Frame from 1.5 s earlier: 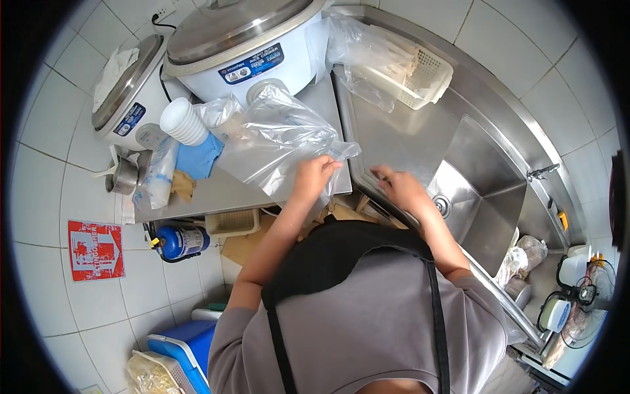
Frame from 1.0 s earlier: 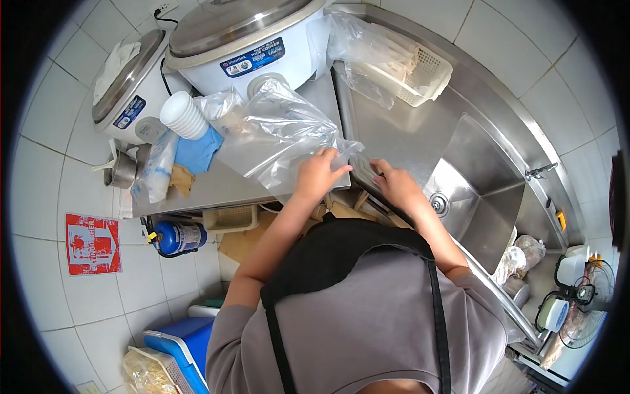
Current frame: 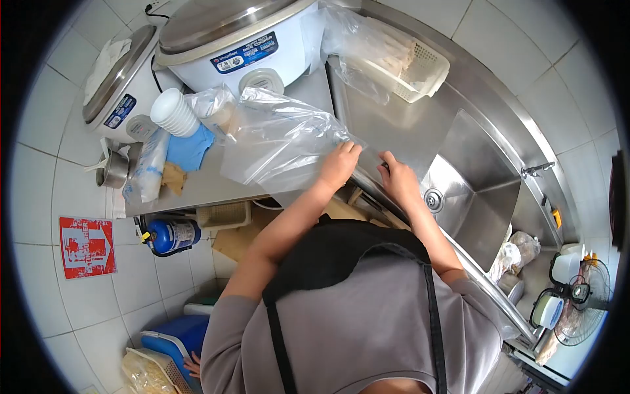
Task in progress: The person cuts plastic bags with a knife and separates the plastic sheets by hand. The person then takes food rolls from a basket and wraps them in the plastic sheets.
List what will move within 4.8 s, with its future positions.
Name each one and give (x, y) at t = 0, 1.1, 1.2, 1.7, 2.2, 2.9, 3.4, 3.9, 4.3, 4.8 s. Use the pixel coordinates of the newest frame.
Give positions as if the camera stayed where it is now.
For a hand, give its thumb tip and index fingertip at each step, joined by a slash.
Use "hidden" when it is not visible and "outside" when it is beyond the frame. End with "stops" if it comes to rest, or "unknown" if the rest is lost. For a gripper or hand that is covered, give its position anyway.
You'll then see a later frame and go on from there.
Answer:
small knife with dark wooden handle: (379, 160) (354, 87) (367, 97) (362, 145) (376, 145) (359, 179) (370, 168) (384, 160) (377, 146) (359, 107)
clear plastic bag sheet: (285, 143) (310, 133) (314, 132) (308, 155) (313, 156) (285, 154) (288, 152) (288, 153) (287, 148) (294, 141)
left hand: (358, 154)/(355, 153) (346, 194)/(343, 191) (323, 205)/(323, 201) (259, 170)/(255, 162) (261, 163)/(260, 159) (344, 141)/(331, 124) (345, 142)/(330, 122) (363, 147)/(354, 133) (359, 137)/(355, 136) (365, 142)/(360, 142)
right hand: (380, 167)/(383, 156) (357, 97)/(358, 85) (363, 99)/(368, 85) (358, 148)/(365, 135) (370, 145)/(378, 132) (358, 181)/(366, 175) (369, 168)/(375, 164) (382, 163)/(388, 157) (380, 154)/(383, 144) (364, 110)/(361, 104)

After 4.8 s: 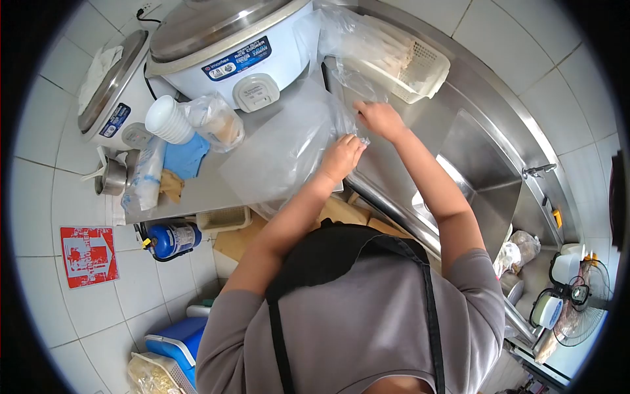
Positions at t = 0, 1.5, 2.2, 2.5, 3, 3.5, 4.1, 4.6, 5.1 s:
small knife with dark wooden handle: (356, 111) (369, 161) (374, 176) (376, 176) (374, 167) (339, 114) (351, 123) (363, 176) (370, 135)
clear plastic bag sheet: (290, 148) (287, 135) (274, 146) (273, 146) (273, 147) (282, 137) (286, 131) (297, 164) (302, 161)
left hand: (364, 147)/(358, 148) (254, 99)/(238, 82) (343, 164)/(313, 139) (360, 166)/(353, 156) (353, 158)/(351, 154) (355, 162)/(352, 158) (311, 177)/(319, 160) (352, 151)/(340, 131) (355, 156)/(339, 132)
right hand: (362, 114)/(359, 108) (369, 169)/(357, 150) (375, 183)/(377, 168) (377, 183)/(379, 168) (377, 173)/(376, 161) (346, 119)/(341, 108) (352, 130)/(345, 117) (363, 178)/(366, 168) (368, 136)/(370, 130)

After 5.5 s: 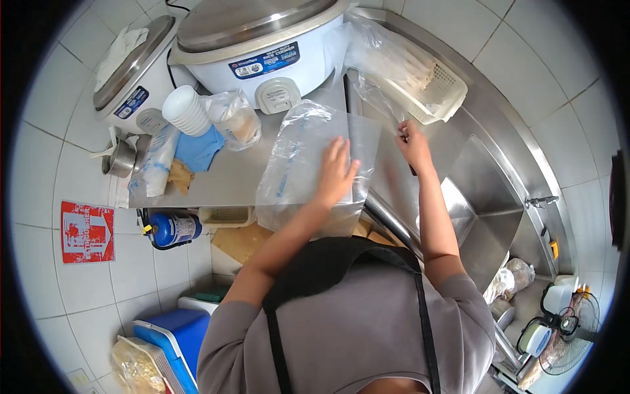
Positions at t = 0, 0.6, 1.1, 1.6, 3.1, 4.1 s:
small knife with dark wooden handle: (400, 131) (360, 89) (314, 138) (271, 134) stops
clear plastic bag sheet: (313, 167) (305, 171) (191, 219) (227, 183) (396, 38) (386, 148)
bunch of clear plastic sheets: (379, 57) (379, 57) (379, 57) (379, 57) (356, 51) (350, 53)
left hand: (356, 164)/(342, 141) (270, 163)/(267, 157) (154, 188)/(153, 189) (206, 175)/(186, 174) (353, 82)/(352, 74) (351, 44)/(353, 48)
right hand: (398, 137)/(402, 126) (361, 96)/(363, 85) (316, 147)/(318, 134) (247, 152)/(248, 150) (401, 38)/(423, 28) (400, 142)/(397, 135)

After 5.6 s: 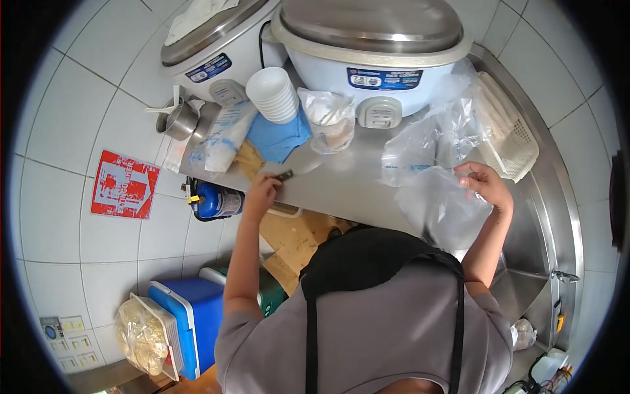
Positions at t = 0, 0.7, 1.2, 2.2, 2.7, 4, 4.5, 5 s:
small knife with dark wooden handle: (293, 172) (271, 133) (284, 131) (280, 136) stops
clear plastic bag sheet: (445, 208) (439, 201) (430, 204) (389, 195) (384, 183) (381, 179) (390, 182) (364, 169)
bunch of clear plastic sheets: (436, 136) (436, 136) (436, 136) (438, 105) (456, 97) (460, 74) (469, 84) (486, 68)
left hand: (272, 188)/(278, 183) (250, 148)/(249, 139) (264, 145)/(263, 137) (359, 186)/(357, 179) (361, 188)/(351, 180) (357, 192)/(351, 187) (362, 191)/(357, 184) (344, 201)/(335, 196)
right hand: (459, 181)/(458, 174) (455, 180)/(457, 171) (451, 186)/(451, 173) (461, 94)/(460, 95) (470, 49)/(470, 43) (453, 61)/(452, 62) (477, 86)/(478, 80) (520, 74)/(518, 68)

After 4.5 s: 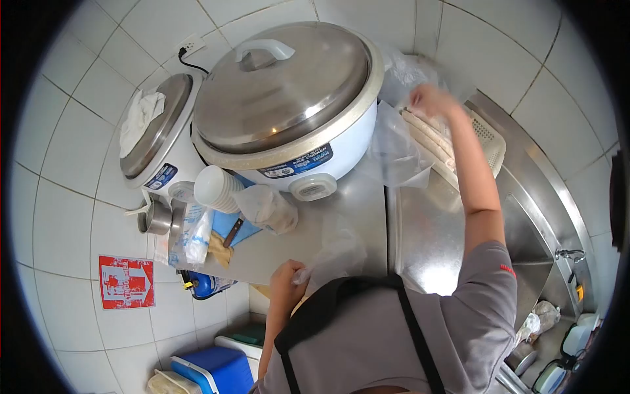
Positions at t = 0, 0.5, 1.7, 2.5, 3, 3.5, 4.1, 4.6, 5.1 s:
clear plastic bag sheet: (333, 256) (306, 251) (331, 227) (342, 261) (326, 258) (346, 238) (343, 235) (341, 225) (337, 224)
bunch of clear plastic sheets: (407, 108) (417, 84) (411, 92) (411, 92) (411, 92) (411, 92) (411, 92) (416, 94) (410, 78)
left hand: (308, 272)/(301, 268) (294, 284)/(285, 282) (310, 266)/(286, 236) (284, 239)/(230, 230) (306, 215)/(297, 199) (336, 237)/(320, 217) (326, 239)/(315, 214) (334, 260)/(330, 247) (330, 258)/(327, 247)
right hand: (411, 113)/(411, 103) (454, 77)/(451, 70) (366, 226)/(356, 196) (351, 280)/(352, 261) (351, 239)/(343, 229) (321, 225)/(320, 202) (364, 213)/(375, 191) (410, 130)/(410, 120) (433, 90)/(442, 81)

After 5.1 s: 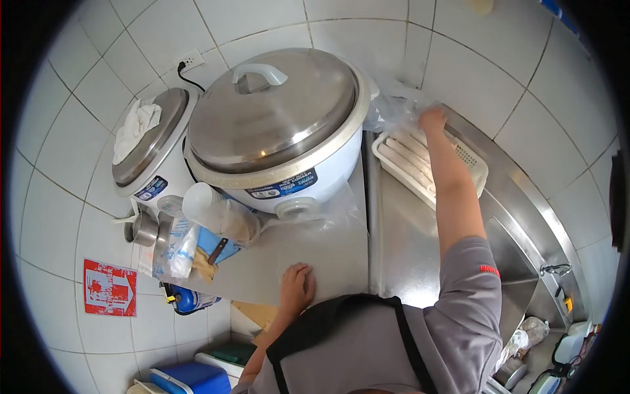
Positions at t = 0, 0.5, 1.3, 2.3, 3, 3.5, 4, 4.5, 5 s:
clear plastic bag sheet: (320, 246) (321, 247) (319, 259) (310, 265) (310, 265) (316, 260) (317, 253) (318, 253) (322, 243)
bunch of clear plastic sheets: (396, 106) (408, 127) stops
pale food roll: hidden hidden (433, 159) (335, 261) (324, 292) (330, 288) (324, 282) (324, 287) (326, 280)
left hand: (312, 278)/(310, 268) (311, 278)/(310, 268) (287, 286)/(286, 277) (319, 283)/(310, 256) (312, 301)/(308, 289) (323, 296)/(321, 291) (311, 290)/(312, 281) (303, 293)/(304, 282) (302, 286)/(295, 279)
right hand: (418, 118)/(427, 109) (426, 155)/(430, 155) (424, 161)/(427, 150) (363, 261)/(355, 247) (347, 295)/(341, 288) (343, 293)/(345, 289) (339, 292)/(331, 279) (346, 289)/(343, 281) (349, 272)/(351, 269)

